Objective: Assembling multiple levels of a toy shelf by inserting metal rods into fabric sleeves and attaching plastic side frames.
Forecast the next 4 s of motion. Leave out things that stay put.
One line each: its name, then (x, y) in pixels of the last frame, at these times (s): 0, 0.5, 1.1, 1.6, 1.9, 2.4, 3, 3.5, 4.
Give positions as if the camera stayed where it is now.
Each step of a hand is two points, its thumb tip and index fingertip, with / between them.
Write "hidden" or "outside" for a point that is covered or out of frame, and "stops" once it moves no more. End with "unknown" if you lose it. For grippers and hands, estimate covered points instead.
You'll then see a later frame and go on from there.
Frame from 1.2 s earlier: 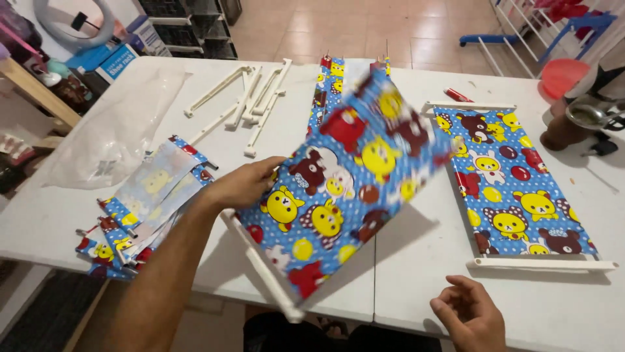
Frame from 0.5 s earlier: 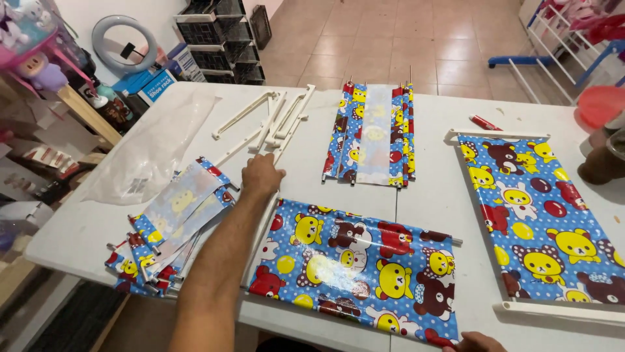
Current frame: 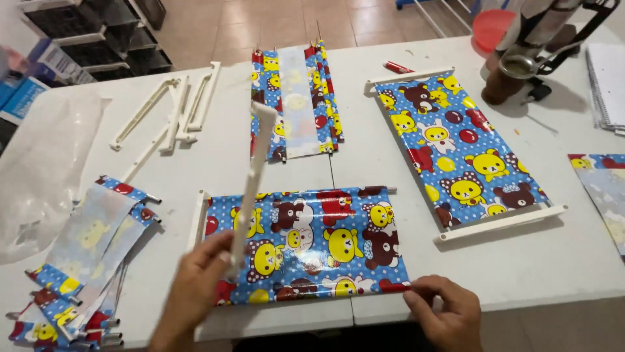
blue bear-print fabric shelf panel with rods and side frame: (303, 246) (293, 245) (295, 241) (271, 231) (267, 232) (261, 228) (261, 230) (261, 228) (265, 235)
white plastic side frame: (251, 191) (421, 261) (453, 278) (414, 195) (393, 204) (391, 207) (383, 207) (380, 207) (381, 202)
left hand: (230, 249)/(246, 232) (346, 298)/(359, 270) (355, 193)/(355, 184) (341, 165)/(338, 164) (340, 156)/(337, 159) (337, 154)/(338, 160) (344, 159)/(342, 161) (339, 156)/(341, 161) (384, 261)/(387, 253)
right hand: (404, 292)/(407, 283) (398, 280)/(389, 265) (450, 266)/(434, 230) (408, 167)/(400, 149) (385, 165)/(380, 146) (385, 168)/(380, 139) (380, 174)/(375, 142) (375, 175)/(372, 143) (369, 175)/(372, 152)

